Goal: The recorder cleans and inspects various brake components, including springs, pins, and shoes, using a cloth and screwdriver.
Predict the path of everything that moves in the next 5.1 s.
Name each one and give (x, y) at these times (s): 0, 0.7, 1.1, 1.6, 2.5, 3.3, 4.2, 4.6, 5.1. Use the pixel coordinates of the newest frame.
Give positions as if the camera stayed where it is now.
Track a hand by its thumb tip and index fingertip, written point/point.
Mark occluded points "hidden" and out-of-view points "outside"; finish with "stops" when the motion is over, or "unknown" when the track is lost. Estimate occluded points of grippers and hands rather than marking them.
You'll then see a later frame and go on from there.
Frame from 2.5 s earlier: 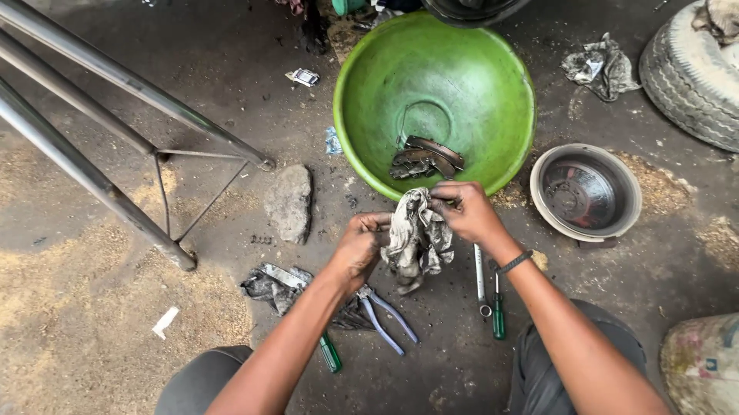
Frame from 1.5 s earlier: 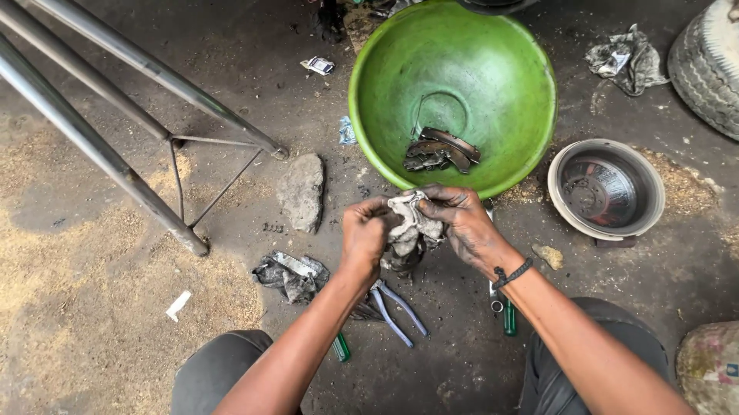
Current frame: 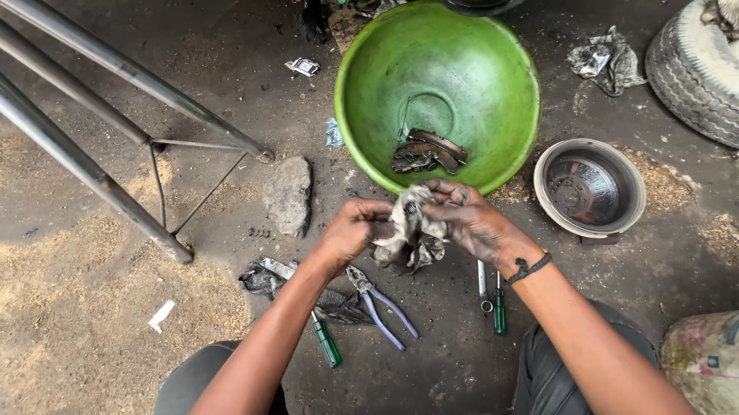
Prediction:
dirty grey-white cloth rag: (412, 228) (415, 238) (414, 237) (410, 229) (410, 233) (427, 221) (403, 222) (398, 216) (405, 216)
left hand: (390, 232)/(404, 218) (399, 237)/(407, 227) (394, 232)/(406, 217) (384, 241)/(408, 222) (396, 218)/(405, 208) (422, 238)/(436, 220) (396, 203)/(401, 193) (390, 209)/(392, 194) (382, 214)/(386, 201)
right hand: (430, 208)/(421, 189) (427, 214)/(424, 200) (427, 211)/(420, 195) (423, 215)/(414, 197) (417, 210)/(408, 195) (440, 179)/(434, 171) (412, 208)/(408, 182) (408, 213)/(405, 190) (416, 204)/(411, 182)

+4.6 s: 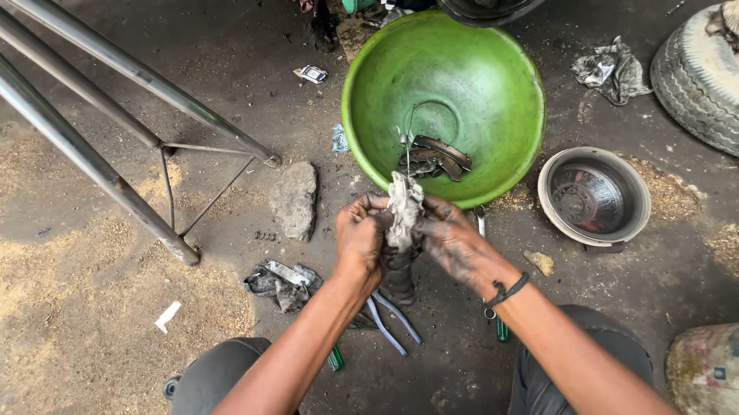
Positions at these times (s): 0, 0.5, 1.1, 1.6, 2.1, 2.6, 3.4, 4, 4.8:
dirty grey-white cloth rag: (402, 225) (409, 224) (435, 224) (451, 167) (414, 207) (450, 190) (434, 196) (432, 226) (445, 224)
thin metal brake spring with long wire stem: (408, 161) (413, 161) (407, 219) (366, 184) (384, 187) (409, 192) (417, 215) (403, 218) (402, 190)
left hand: (394, 217)/(396, 203) (386, 223)/(391, 210) (365, 227)/(394, 213) (365, 201)/(367, 204) (411, 227)/(416, 235) (410, 212)/(422, 220) (409, 222)/(419, 228) (391, 222)/(398, 232) (409, 222)/(412, 219)
right hand: (412, 222)/(409, 200) (419, 212)/(415, 191) (445, 200)/(442, 190) (501, 167)/(470, 158) (426, 209)/(426, 200) (457, 183)/(451, 171) (437, 194)/(431, 181) (440, 214)/(431, 196) (446, 182)/(440, 188)

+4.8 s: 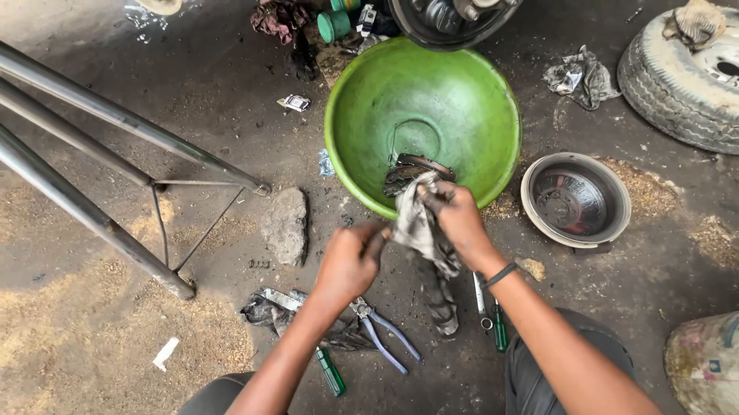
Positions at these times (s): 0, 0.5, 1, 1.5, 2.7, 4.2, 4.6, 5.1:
dirty grey-white cloth rag: (425, 234) (389, 224) (394, 205) (392, 252) (368, 299) stops
thin metal brake spring with long wire stem: (377, 204) (374, 187) (344, 181) (312, 175) (347, 264) hidden (359, 218) (357, 225)
left hand: (387, 234)/(391, 231) (365, 204)/(375, 207) (393, 219)/(403, 225) (316, 200)/(331, 206) (217, 263)/(221, 255) (275, 262)/(287, 243) (337, 235)/(342, 222) (328, 241)/(342, 213)
right hand: (423, 193)/(418, 200) (393, 209)/(384, 199) (403, 201)/(393, 193) (398, 243)/(389, 228) (363, 256)/(357, 245) (375, 211)/(376, 181) (381, 201)/(381, 183) (378, 203)/(370, 190)

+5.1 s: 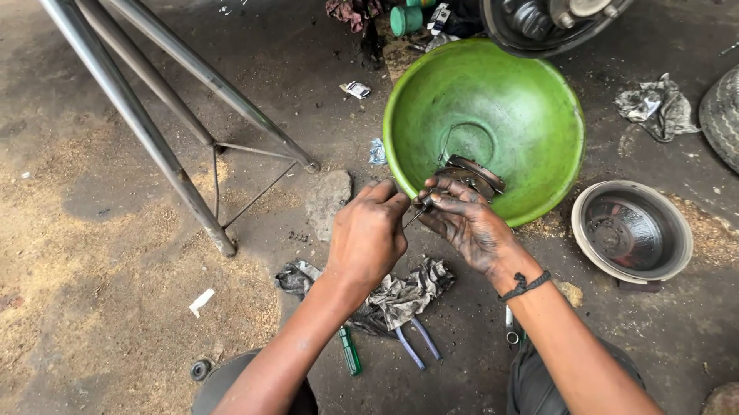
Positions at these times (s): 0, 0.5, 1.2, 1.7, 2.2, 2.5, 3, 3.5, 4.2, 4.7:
thin metal brake spring with long wire stem: (416, 214) (416, 194) (409, 205) (408, 224) (421, 202) (422, 201) (419, 198) (414, 228) (417, 223) (418, 203)
left hand: (389, 224)/(407, 199) (405, 219)/(410, 206) (381, 226)/(401, 215) (389, 210)/(398, 204) (400, 213)/(408, 201) (394, 209)/(397, 199) (410, 204)/(406, 201) (398, 209)/(411, 199) (392, 213)/(396, 206) (422, 206)/(424, 210)
right hand: (438, 197)/(431, 183) (432, 200)/(429, 187) (428, 205)/(424, 192) (435, 196)/(432, 183) (437, 196)/(433, 183) (437, 192)/(434, 180) (436, 194)/(432, 182) (436, 198)/(433, 185) (443, 194)/(444, 180) (446, 184)/(449, 173)

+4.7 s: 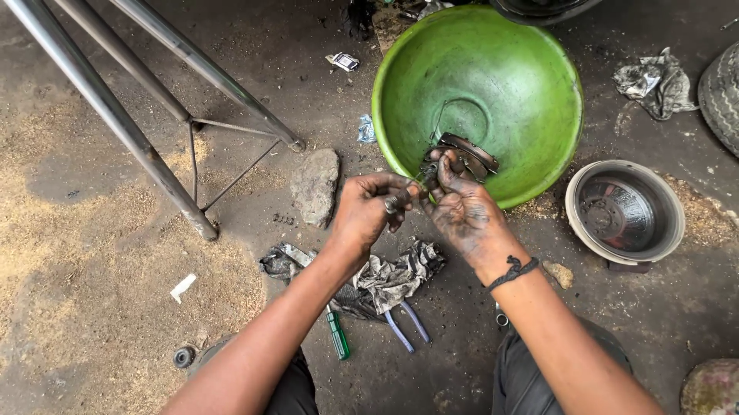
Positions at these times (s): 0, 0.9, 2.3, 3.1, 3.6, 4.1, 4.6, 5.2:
thin metal brake spring with long wire stem: (413, 188) (401, 174) (409, 163) (415, 165) (393, 196) (403, 187) (414, 179) (410, 189)
left hand: (418, 191)/(420, 196) (405, 182)/(405, 176) (407, 187)/(406, 177) (402, 185)/(405, 172) (388, 178)/(405, 171) (381, 183)/(391, 175) (398, 184)/(399, 176) (397, 196)/(398, 189)
right hand: (443, 167)/(447, 155) (440, 165)/(446, 152) (433, 163)/(441, 154) (423, 168)/(429, 161) (417, 175)/(423, 169) (432, 169)/(436, 158) (431, 174)/(429, 162) (425, 181)/(422, 170)

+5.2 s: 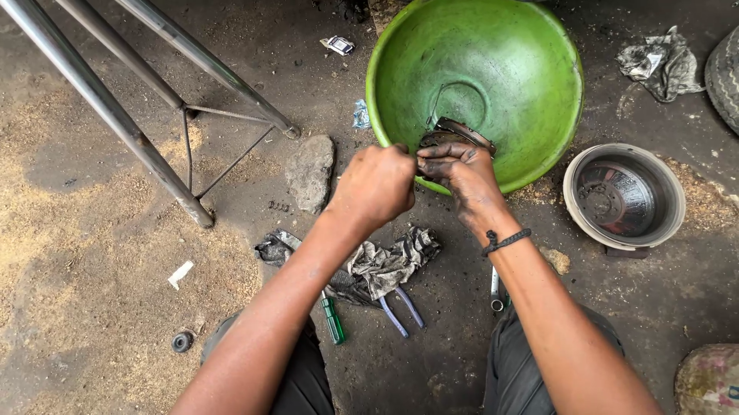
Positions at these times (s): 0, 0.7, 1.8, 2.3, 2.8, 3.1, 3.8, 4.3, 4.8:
thin metal brake spring with long wire stem: (412, 174) (408, 186) (403, 190) (413, 179) (416, 200) (417, 211) (402, 207) (393, 204) (448, 190)
left hand: (397, 182)/(398, 174) (388, 182)/(398, 177) (390, 169)/(393, 165) (389, 179)/(402, 166) (400, 182)/(416, 177) (375, 184)/(380, 184) (313, 265)/(313, 265) (359, 236)/(359, 233) (333, 212)/(325, 214)
right hand: (427, 166)/(424, 154) (428, 165)/(425, 154) (422, 160)/(423, 152) (425, 165)/(427, 157) (442, 171)/(440, 164) (442, 184)/(445, 177) (412, 232)/(411, 226) (426, 187)/(425, 182) (456, 180)/(450, 179)

